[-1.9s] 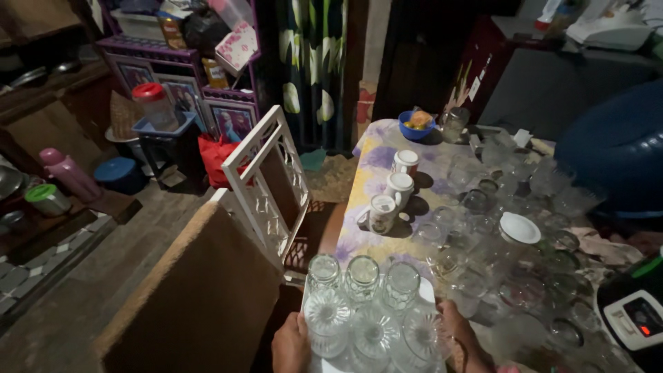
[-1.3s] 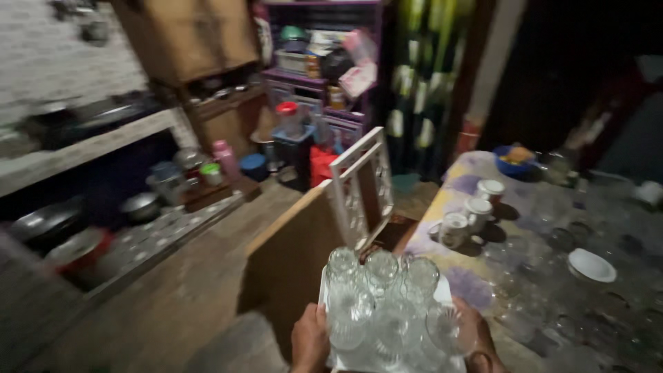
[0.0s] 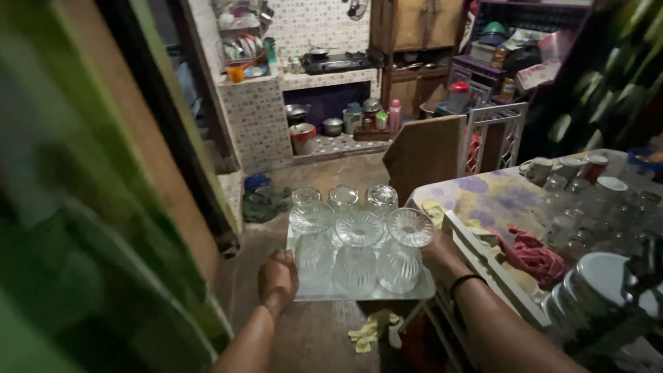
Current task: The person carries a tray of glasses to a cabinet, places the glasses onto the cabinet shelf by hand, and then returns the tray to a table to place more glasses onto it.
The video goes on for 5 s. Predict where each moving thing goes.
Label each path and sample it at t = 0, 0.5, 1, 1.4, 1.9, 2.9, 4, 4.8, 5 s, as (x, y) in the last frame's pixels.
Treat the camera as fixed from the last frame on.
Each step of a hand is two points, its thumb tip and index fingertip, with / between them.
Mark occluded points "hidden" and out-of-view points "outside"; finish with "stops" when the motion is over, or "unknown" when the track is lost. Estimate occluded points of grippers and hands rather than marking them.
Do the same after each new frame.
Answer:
white rectangular tray: (359, 264) outside outside hidden hidden hidden hidden hidden hidden
ribbed stemmed glass goblet: (314, 243) (294, 356) outside hidden hidden hidden hidden hidden hidden
ribbed stemmed glass goblet: (357, 254) (367, 370) outside hidden hidden hidden hidden hidden hidden
ribbed stemmed glass goblet: (403, 252) (435, 362) outside hidden hidden hidden hidden hidden hidden
small patterned glass mug: (306, 202) (279, 284) outside outside hidden hidden hidden hidden hidden
small patterned glass mug: (344, 200) (336, 275) outside outside hidden hidden hidden hidden hidden
small patterned glass mug: (380, 201) (388, 271) outside outside hidden hidden hidden hidden hidden
left hand: (290, 251)/(289, 258) outside outside unknown
right hand: (407, 239)/(408, 231) (435, 317)/(428, 306) outside outside unknown

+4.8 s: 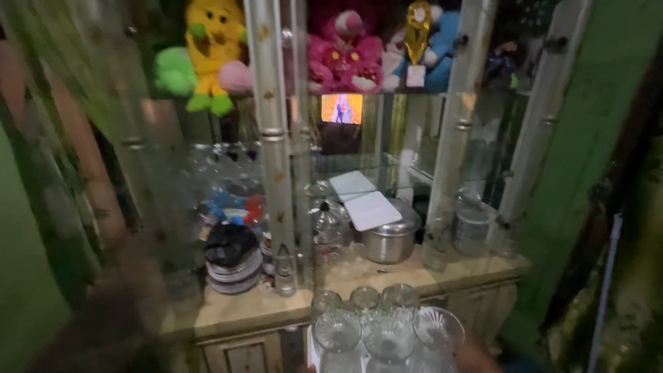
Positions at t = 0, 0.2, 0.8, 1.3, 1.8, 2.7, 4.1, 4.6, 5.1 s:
white rectangular tray: (381, 357) (406, 336) (392, 232) (370, 197) (360, 189) (362, 177) stops
ribbed stemmed glass goblet: (339, 344) (364, 323) (360, 223) (342, 188) (332, 183) (340, 171) (266, 164) hidden hidden
ribbed stemmed glass goblet: (390, 347) (409, 326) (390, 228) (367, 190) (356, 184) (362, 163) stops
ribbed stemmed glass goblet: (436, 342) (453, 319) (421, 221) (392, 185) (377, 178) (380, 162) stops
small patterned glass mug: (326, 306) (350, 286) (349, 195) hidden hidden (336, 153) stops
small patterned glass mug: (365, 301) (386, 282) (375, 191) (356, 173) (342, 160) (351, 152) stops
small patterned glass mug: (401, 298) (419, 280) (399, 191) (377, 172) (360, 158) (366, 152) stops
left hand: (313, 347)/(310, 358) (336, 331)/(334, 340) (339, 244)/(335, 249) (328, 201)/(327, 206) (316, 198)/(314, 202) (324, 158)/(321, 154) (309, 201)/(301, 193) stops
right hand: (429, 313)/(428, 305) (445, 291)/(444, 285) (418, 217)/(421, 215) (391, 187)/(396, 189) (379, 175)/(383, 177) (379, 130)/(380, 133) (273, 169)/(263, 155) (309, 153)/(311, 153) (352, 165)/(355, 159)

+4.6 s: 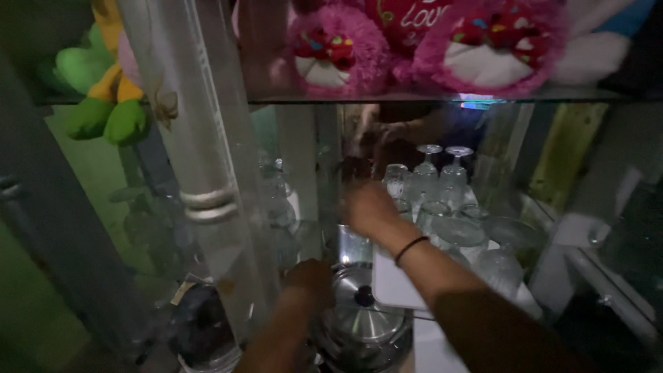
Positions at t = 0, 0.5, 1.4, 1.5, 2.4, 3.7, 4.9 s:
ribbed stemmed glass goblet: (454, 253) (449, 271) (310, 231) (306, 232) (285, 231) hidden hidden
ribbed stemmed glass goblet: (501, 261) (501, 261) (501, 261) (501, 261) (501, 261) (477, 260) (360, 232)
left hand: (330, 306)/(326, 273) (337, 305)/(327, 276) (312, 209)/(295, 188) (310, 212)/(289, 192) (311, 260)/(294, 238) (455, 231)/(452, 204) (345, 219)/(322, 203)
right hand: (344, 212)/(352, 210) (430, 256)/(443, 237) (306, 200)/(310, 192) (300, 202)/(303, 194) (271, 217)/(271, 199) (448, 221)/(470, 196) (346, 208)/(343, 184)

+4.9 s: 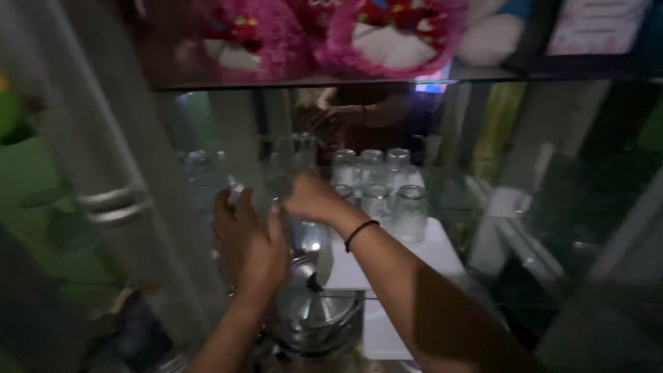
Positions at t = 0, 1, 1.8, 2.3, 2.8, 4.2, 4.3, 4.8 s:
small patterned glass mug: (344, 199) (344, 199) (344, 199) (344, 199) (344, 199) (476, 199) (492, 199) (498, 221)
small patterned glass mug: (376, 209) (377, 214) (390, 212) (480, 202) (514, 244) hidden hidden hidden
small patterned glass mug: (410, 213) (529, 215) hidden hidden hidden hidden hidden hidden
left hand: (279, 212)/(256, 197) (388, 210)/(380, 182) (406, 213)/(388, 183) (491, 210)/(475, 174) (532, 232)/(507, 200) (487, 200)/(461, 177) (501, 213)/(477, 186) (506, 235)/(487, 210)
right hand: (289, 200)/(285, 176) (509, 205)/(515, 181) (534, 220)/(560, 213) (534, 211)/(556, 188) (508, 207)/(519, 217) (521, 163)/(511, 163) (517, 165)/(509, 176) (503, 204)/(495, 222)

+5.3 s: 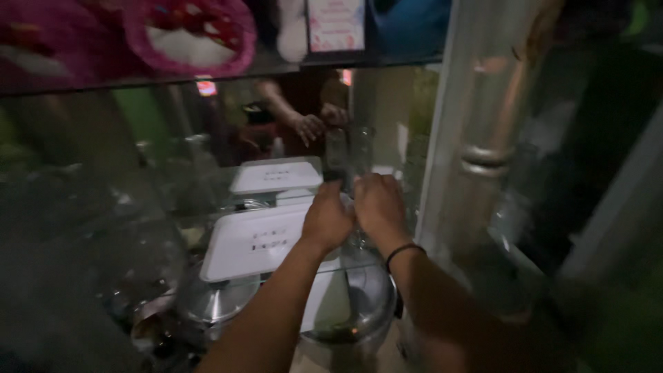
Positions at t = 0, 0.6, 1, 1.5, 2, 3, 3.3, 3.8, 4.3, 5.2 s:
glass cabinet door with knob: hidden (515, 227) (515, 227) (489, 236) (322, 194) stops
left hand: (353, 206)/(337, 181) (335, 357)/(328, 336) outside outside (562, 275)/(510, 244) (437, 220)/(428, 224) (491, 210)/(471, 207) (522, 217)/(498, 199) (489, 213)/(467, 203) (461, 226)/(448, 230)
right hand: (358, 177)/(366, 180) (346, 328)/(339, 316) outside outside/(658, 326) (537, 243)/(522, 228) (424, 195)/(420, 171) (471, 194)/(468, 183) (504, 173)/(514, 170) (516, 163)/(522, 170) (386, 195)/(379, 188)

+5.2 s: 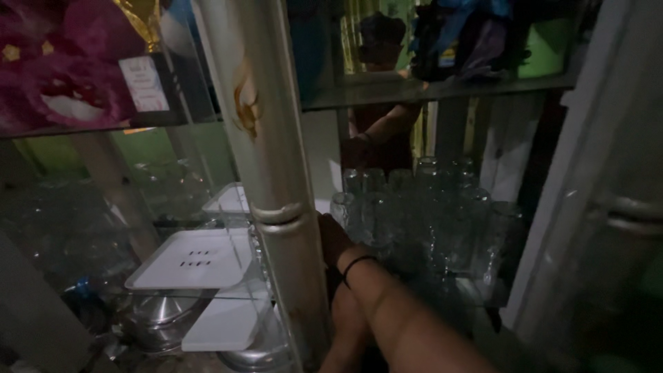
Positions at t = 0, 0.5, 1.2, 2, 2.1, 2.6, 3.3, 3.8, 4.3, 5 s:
left hand: (368, 278)/(364, 279) (389, 255)/(375, 237) (391, 243)/(391, 236) (402, 223)/(399, 225) (400, 222)/(397, 220) (386, 247)/(380, 236) (366, 262)/(360, 262) (376, 257)/(369, 256) (372, 258)/(363, 255) (397, 271)/(382, 269)
right hand: (299, 234)/(300, 225) (382, 223)/(392, 202) (409, 234)/(420, 221) (412, 242)/(434, 215) (414, 240)/(437, 214) (402, 231)/(423, 206) (258, 233)/(256, 227) (258, 235)/(253, 222) (305, 225)/(315, 198) (372, 233)/(379, 211)

